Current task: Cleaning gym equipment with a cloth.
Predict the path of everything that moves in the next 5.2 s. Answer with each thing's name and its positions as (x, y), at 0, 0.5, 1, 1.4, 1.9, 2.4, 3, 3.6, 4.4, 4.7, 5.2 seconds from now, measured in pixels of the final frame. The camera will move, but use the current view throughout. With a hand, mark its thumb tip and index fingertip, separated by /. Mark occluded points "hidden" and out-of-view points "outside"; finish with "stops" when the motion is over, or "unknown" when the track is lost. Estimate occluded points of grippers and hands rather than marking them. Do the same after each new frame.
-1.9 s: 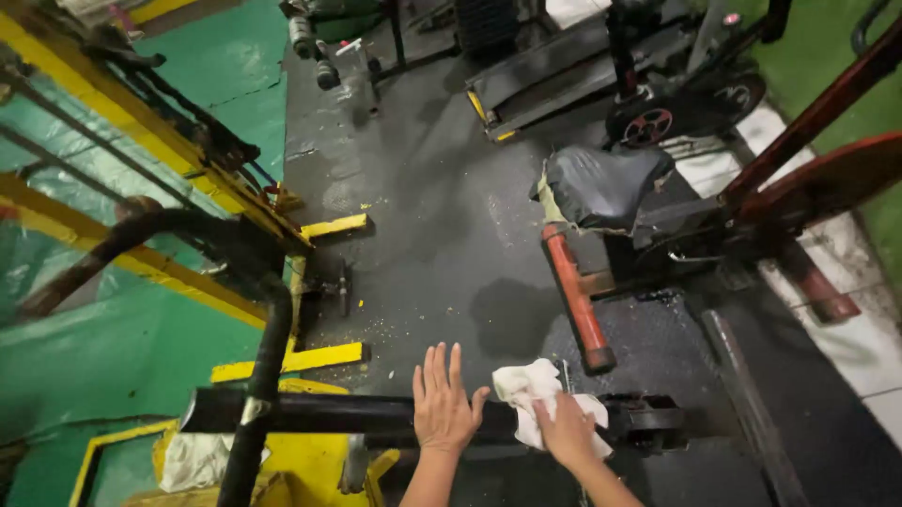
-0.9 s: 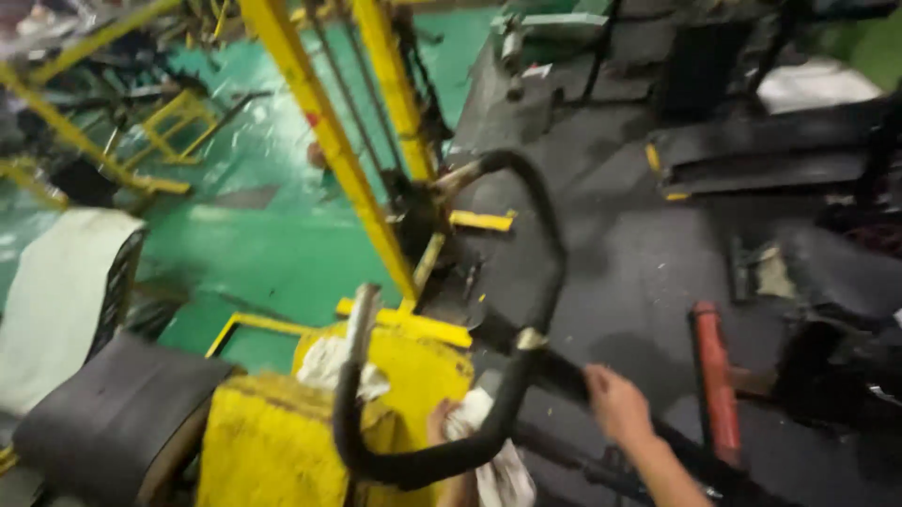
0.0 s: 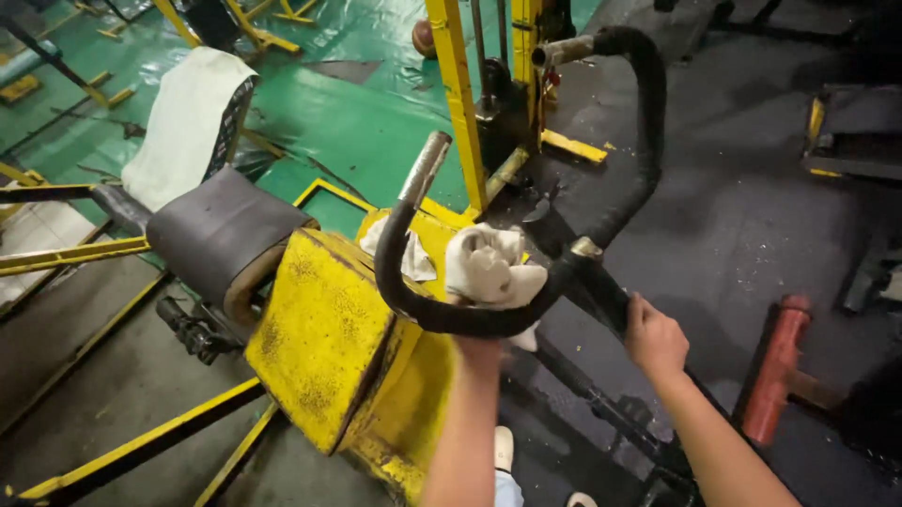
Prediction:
white cleaning cloth: (490, 272) (573, 341) (593, 331) (666, 369) (706, 406) (787, 492) (773, 397) (754, 423) outside outside outside
black exercise bike with gray saddle: (662, 359) (681, 371) (688, 376) (672, 367) (681, 351) (760, 374) (772, 387) (808, 407) outside stops
left hand: (463, 282)/(484, 257) (532, 323)/(546, 302) (557, 311)/(578, 296) (644, 360)/(670, 347) (623, 327)/(609, 324) (660, 328)/(617, 321) (659, 323)/(619, 316) (697, 322)/(661, 308) (795, 385)/(808, 368) outside outside
right hand: (636, 299)/(633, 298) (631, 297)/(628, 305) (632, 302)/(628, 310) (706, 376)/(676, 345) (638, 356)/(658, 340) (761, 478)/(775, 477) (760, 426)/(773, 414) (717, 414)/(767, 417) outside outside outside

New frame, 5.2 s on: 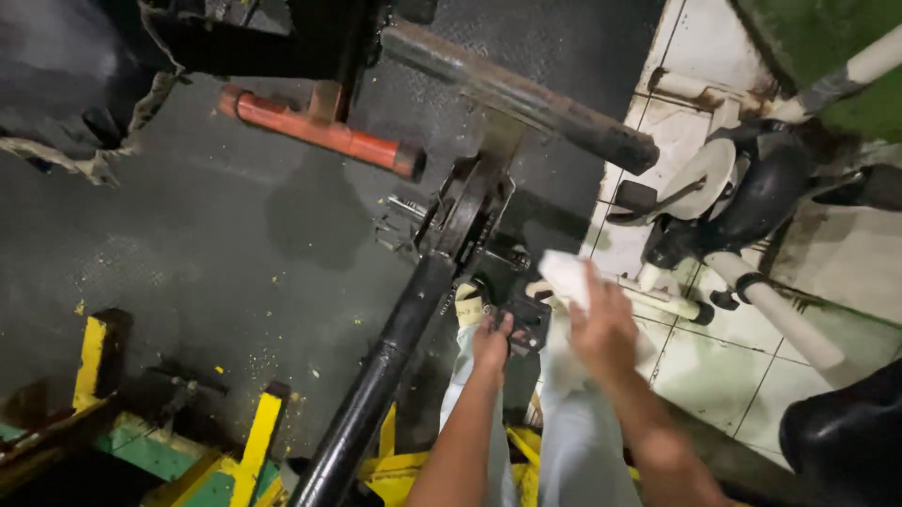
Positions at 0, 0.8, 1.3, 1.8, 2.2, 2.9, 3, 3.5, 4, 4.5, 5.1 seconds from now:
white cleaning cloth: (575, 299) (657, 365) (611, 325) (633, 342) (554, 277) (553, 260) (503, 269) (509, 276) (543, 303) (574, 347) (426, 495)
left hand: (507, 315)/(506, 313) (489, 318)/(497, 315) (470, 313)/(483, 305) (472, 288)/(497, 277) (481, 274)/(502, 268) (454, 281)/(485, 266) (453, 286)/(478, 272) (447, 307)/(467, 293) (432, 301)/(470, 281) (416, 341)/(427, 340) outside
right hand: (561, 320)/(573, 286) (605, 340)/(582, 301) (606, 331)/(583, 292) (613, 347)/(584, 314) (573, 307)/(542, 275) (563, 284)/(545, 249) (526, 307)/(499, 274) (537, 298)/(506, 264) (559, 328)/(537, 301) (574, 336)/(576, 302) (410, 485)/(403, 435)

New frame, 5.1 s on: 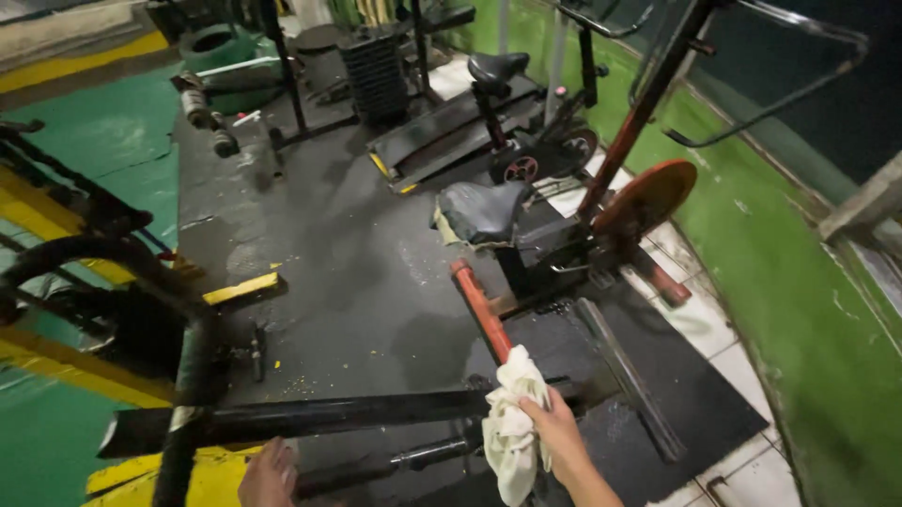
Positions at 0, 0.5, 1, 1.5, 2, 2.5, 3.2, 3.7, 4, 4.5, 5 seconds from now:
white cleaning cloth: (514, 420) (223, 443) (344, 430) (177, 437) (149, 450) (191, 379) (150, 482) (149, 447) outside outside outside
black exercise bike with gray saddle: (374, 413) (374, 413) (362, 399) (413, 395) (399, 403) (366, 420) (334, 436) (325, 457) (322, 457) outside outside
left hand: (268, 446)/(275, 436) outside (137, 458)/(134, 446) (165, 483)/(180, 447) (139, 477)/(171, 437) (80, 502)/(130, 442) (133, 460)/(154, 430) (151, 448)/(159, 429) (167, 439)/(168, 425) outside outside
right hand: (523, 398)/(526, 383) (229, 467)/(241, 409) (319, 426)/(344, 420) outside/(97, 488) outside/(73, 479) (203, 381)/(200, 365) outside/(154, 495) (153, 455)/(160, 424) outside outside outside

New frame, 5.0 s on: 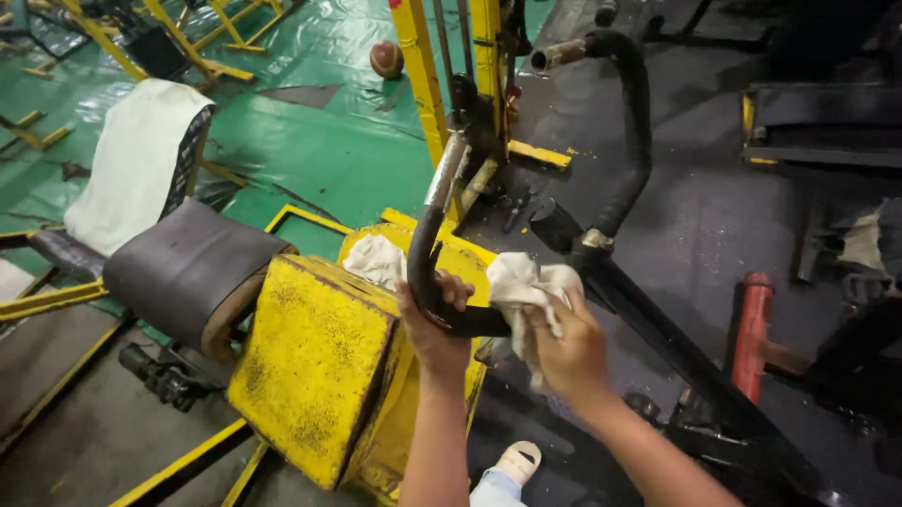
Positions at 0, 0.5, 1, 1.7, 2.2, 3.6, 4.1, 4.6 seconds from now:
white cleaning cloth: (530, 299) (497, 316) (483, 300) (460, 316) (598, 288) (453, 164) (508, 166) (505, 279)
black exercise bike with gray saddle: (655, 331) (651, 328) (657, 326) (643, 332) (641, 337) (637, 336) (655, 321) (645, 320)
left hand: (401, 285)/(445, 289) (413, 290)/(447, 273) (418, 293)/(447, 287) (408, 297)/(442, 274) (407, 308)/(451, 304) (402, 309)/(446, 316) (428, 245)/(461, 244) (452, 231)/(471, 208)
right hand: (527, 311)/(541, 292) (501, 359)/(485, 327) (469, 339)/(466, 293) (456, 352)/(462, 307) (580, 332)/(606, 289) (438, 154)/(456, 134) (506, 144)/(509, 131) (472, 293)/(492, 231)

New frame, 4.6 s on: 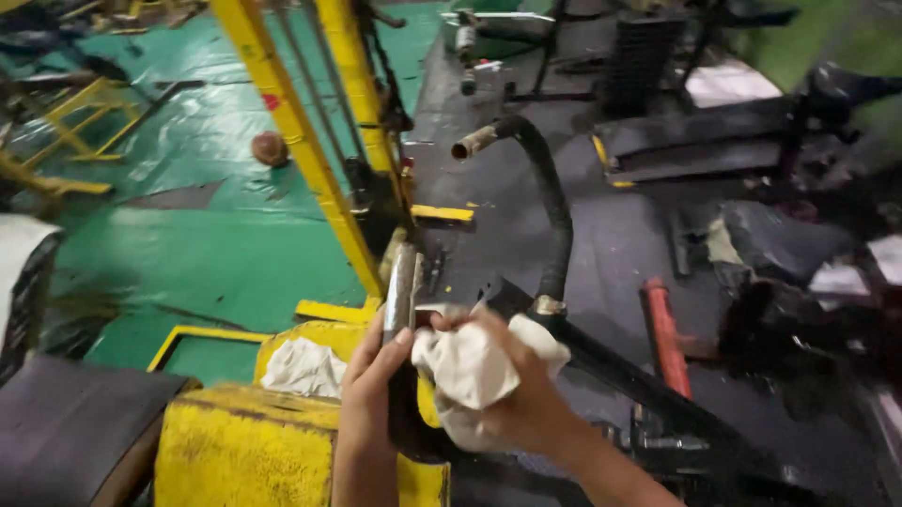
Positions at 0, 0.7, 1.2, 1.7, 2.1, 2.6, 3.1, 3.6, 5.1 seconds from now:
white cleaning cloth: (476, 369) outside outside hidden hidden hidden hidden hidden hidden
black exercise bike with gray saddle: (620, 375) (797, 411) outside outside outside outside outside outside outside
left hand: (408, 333)/(421, 300) outside outside unknown
right hand: (447, 395)/(449, 321) outside outside unknown

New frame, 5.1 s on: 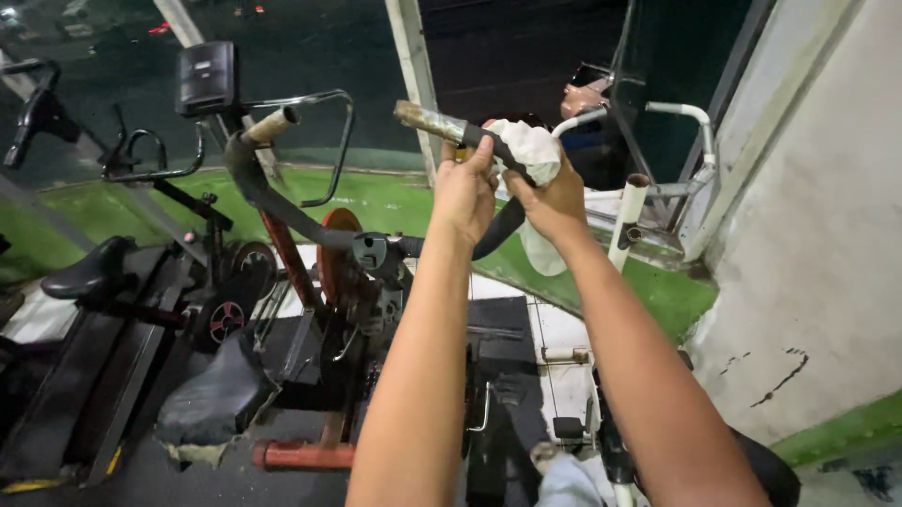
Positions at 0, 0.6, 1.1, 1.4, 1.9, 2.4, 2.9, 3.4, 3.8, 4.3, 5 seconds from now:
white cleaning cloth: (527, 166) (550, 143) (582, 127) (594, 124) (597, 161) (558, 222) (467, 190) (480, 200) (499, 247) (381, 338) (422, 333)
black exercise bike with gray saddle: (395, 310) (433, 165) (478, 88) (469, 77) (420, 150) (447, 179) (401, 198) (381, 197) (360, 217) stops
left hand: (486, 140)/(472, 119) (523, 119)/(513, 115) (556, 120)/(550, 111) (556, 131)/(552, 121) (429, 224)/(435, 227) (434, 174)/(430, 185) (378, 198)/(378, 201) (338, 310)/(342, 316) outside (346, 385)/(328, 380) (364, 368)/(339, 384)
right hand: (504, 173)/(532, 138) (530, 140)/(542, 120) (564, 135)/(572, 126) (572, 129)/(584, 117) (580, 160)/(593, 169) (573, 223)/(575, 222) (490, 183)/(496, 180) (483, 188)/(490, 192) (486, 240)/(503, 244) (389, 366)/(382, 334) (427, 371)/(426, 330)

